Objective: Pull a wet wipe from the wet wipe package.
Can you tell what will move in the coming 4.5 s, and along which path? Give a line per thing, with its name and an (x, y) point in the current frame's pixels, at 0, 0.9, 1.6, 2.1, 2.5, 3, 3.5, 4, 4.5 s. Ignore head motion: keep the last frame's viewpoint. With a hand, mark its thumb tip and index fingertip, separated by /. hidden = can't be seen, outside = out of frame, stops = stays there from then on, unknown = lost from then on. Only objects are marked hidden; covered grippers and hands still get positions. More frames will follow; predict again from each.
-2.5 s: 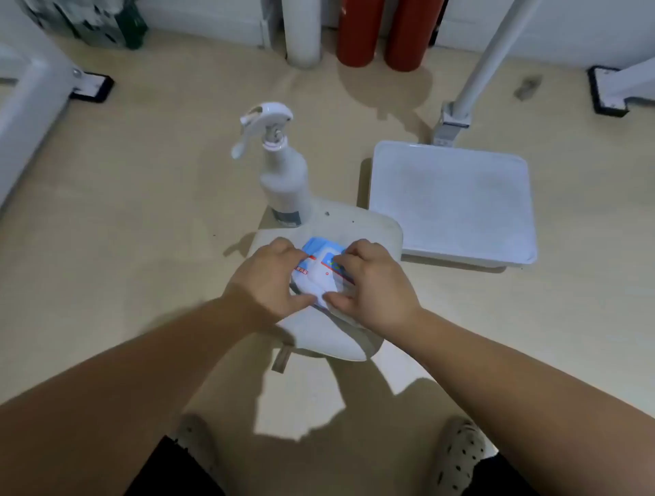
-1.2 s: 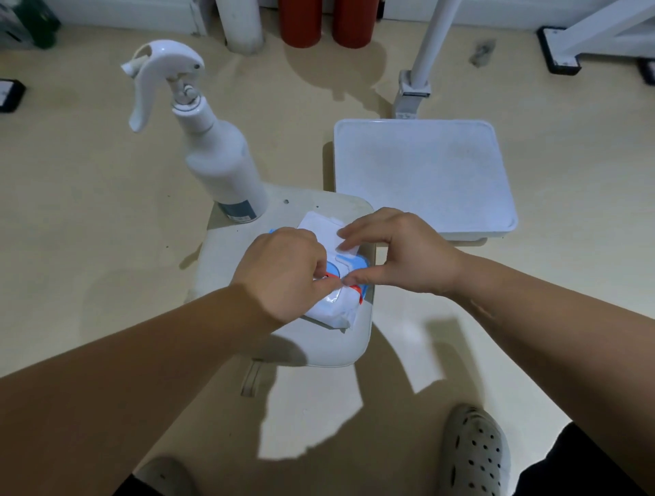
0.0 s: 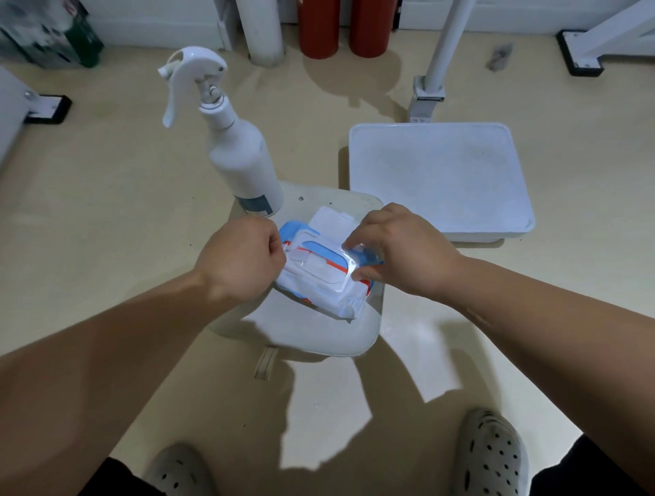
blue and white wet wipe package: (325, 271) (305, 274) (315, 272) (314, 274) (320, 273) (320, 273) (326, 274) (324, 275) (333, 274)
white wet wipe: hidden hidden hidden hidden (318, 253) (322, 242) (332, 236) (328, 237) (392, 176)
left hand: (272, 246)/(274, 257) (277, 246)/(274, 259) (275, 241)/(276, 254) (279, 243)/(275, 257) (281, 243)/(277, 256) (281, 241)/(280, 254) (278, 245)/(278, 259) (319, 257)/(308, 244) (323, 268)/(311, 247)
right hand: (349, 278)/(342, 244) (340, 271)/(337, 277) (337, 245)/(343, 250) (322, 259)/(333, 265) (347, 247)/(351, 247) (319, 227)/(330, 237) (339, 201)/(347, 218) (333, 220)/(334, 235) (401, 150)/(407, 172)

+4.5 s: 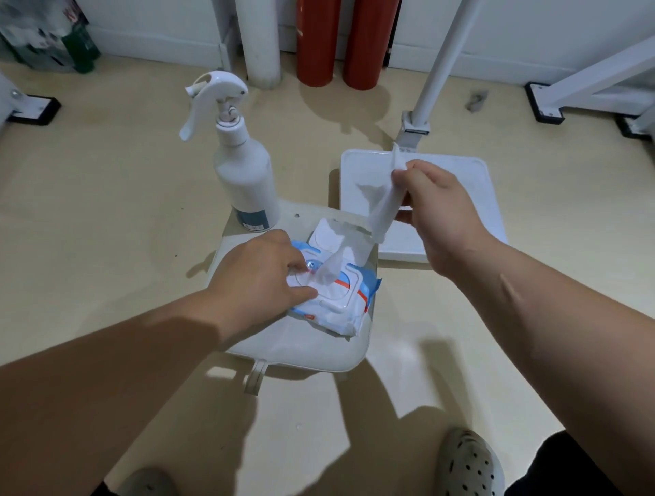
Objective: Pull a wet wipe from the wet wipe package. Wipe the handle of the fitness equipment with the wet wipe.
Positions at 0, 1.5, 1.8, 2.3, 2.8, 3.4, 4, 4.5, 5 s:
blue and white wet wipe package: (327, 288) (326, 294) (326, 293) (357, 294) stops
white wet wipe: (387, 199) (380, 280) (368, 261) outside hidden hidden hidden hidden hidden
left hand: (317, 282)/(305, 262) (302, 286)/(308, 294) (302, 303)/(305, 311) outside unknown
right hand: (396, 176)/(401, 196) (369, 259)/(378, 275) (362, 243)/(372, 255) outside unknown

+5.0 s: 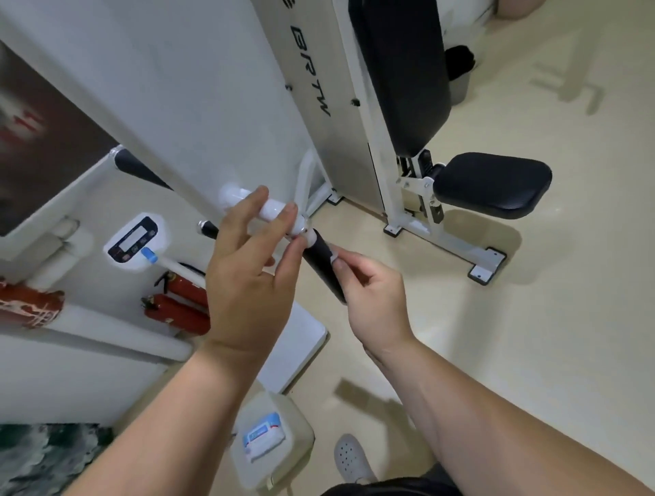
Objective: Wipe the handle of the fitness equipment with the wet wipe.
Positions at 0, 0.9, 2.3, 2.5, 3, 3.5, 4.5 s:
white wet wipe: (335, 259) (315, 245) (327, 265) (327, 300) (319, 285) (326, 285) (339, 295)
left hand: (296, 233)/(287, 210) (294, 236)/(284, 214) (301, 229)/(299, 201) (268, 241)/(288, 205) (250, 243)/(283, 208) (254, 240)/(284, 204) (269, 248)/(289, 202)
right hand: (341, 264)/(331, 249) (333, 253)/(319, 240) (334, 248)/(328, 244) (342, 283)/(338, 276) (343, 273)/(343, 262) (340, 284)/(353, 263) (359, 276)/(345, 261)

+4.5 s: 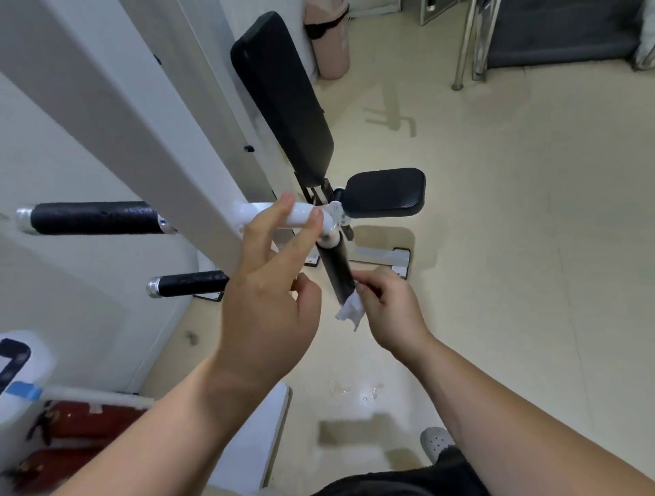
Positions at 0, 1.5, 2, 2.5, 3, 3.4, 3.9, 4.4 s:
white wet wipe: (351, 309) (365, 298) (360, 275) (364, 313) (371, 317) (392, 270) (376, 312) (329, 282)
left hand: (293, 274)/(314, 212) (337, 302)/(319, 228) (339, 265)/(331, 238) (336, 274)/(336, 233) (340, 277)/(346, 227) (375, 286)/(358, 259) (363, 309)/(371, 288) (312, 285)/(318, 266)
right hand: (364, 282)/(344, 274) (361, 279)/(334, 284) (341, 253)/(321, 257) (341, 283)/(325, 290) (347, 303)/(340, 324) (370, 258)/(364, 246) (366, 283)/(362, 286) (342, 248)/(321, 237)

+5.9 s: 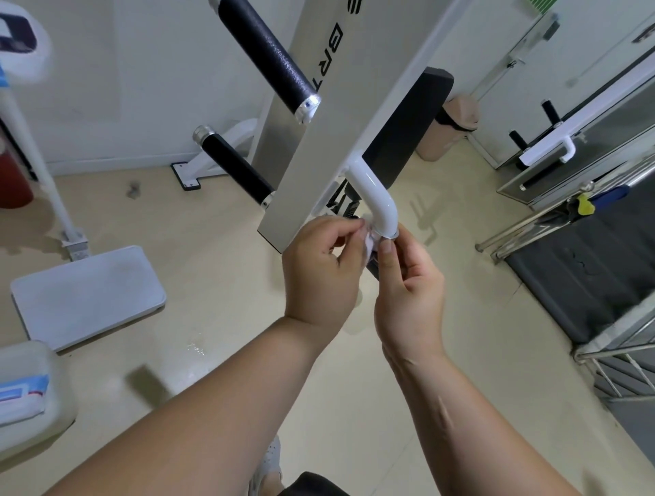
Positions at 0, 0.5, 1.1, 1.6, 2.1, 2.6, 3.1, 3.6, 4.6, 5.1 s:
white wet wipe: (366, 243) (338, 265) (337, 268) (316, 301) (330, 269) (339, 277) (349, 272) (361, 311) (381, 241) (361, 263)
left hand: (356, 230)/(362, 235) (335, 270)/(339, 269) (338, 273)/(335, 272) (304, 298)/(314, 295) (330, 284)/(335, 278) (338, 286)/(347, 292) (343, 279)/(351, 283) (347, 314)/(358, 316) (362, 252)/(372, 241) (363, 246)/(371, 244)
right hand: (385, 241)/(378, 218) (386, 241)/(379, 220) (392, 236)/(383, 218) (385, 232)/(379, 228) (386, 231)/(392, 237) (377, 233)/(387, 237) (383, 238)/(395, 241) (358, 317)/(352, 311) (380, 253)/(387, 245) (360, 267)/(364, 262)

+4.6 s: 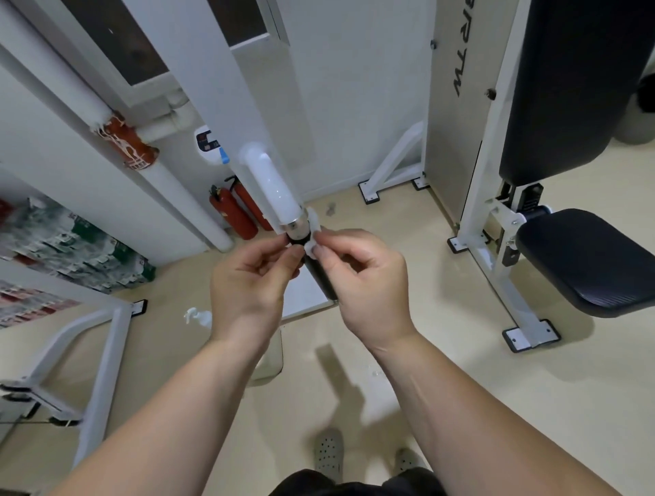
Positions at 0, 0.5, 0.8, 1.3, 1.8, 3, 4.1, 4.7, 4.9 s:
white wet wipe: (312, 235) (333, 262) (328, 297) (228, 241) (221, 208) (228, 193) (274, 170) (290, 169) (302, 173)
left hand: (296, 248)/(295, 236) (309, 242)/(303, 239) (280, 247)/(273, 251) (224, 243)/(220, 243) (223, 211)/(224, 202) (239, 172)/(233, 161) (273, 178)/(277, 160) (280, 169)/(291, 153) (277, 186)/(304, 164)
right hand: (319, 249)/(316, 239) (337, 267)/(333, 260) (333, 298)/(326, 293) (226, 251)/(222, 239) (207, 217)/(217, 201) (235, 199)/(224, 212) (256, 190)/(285, 166) (272, 184)/(293, 156) (275, 186)/(292, 151)

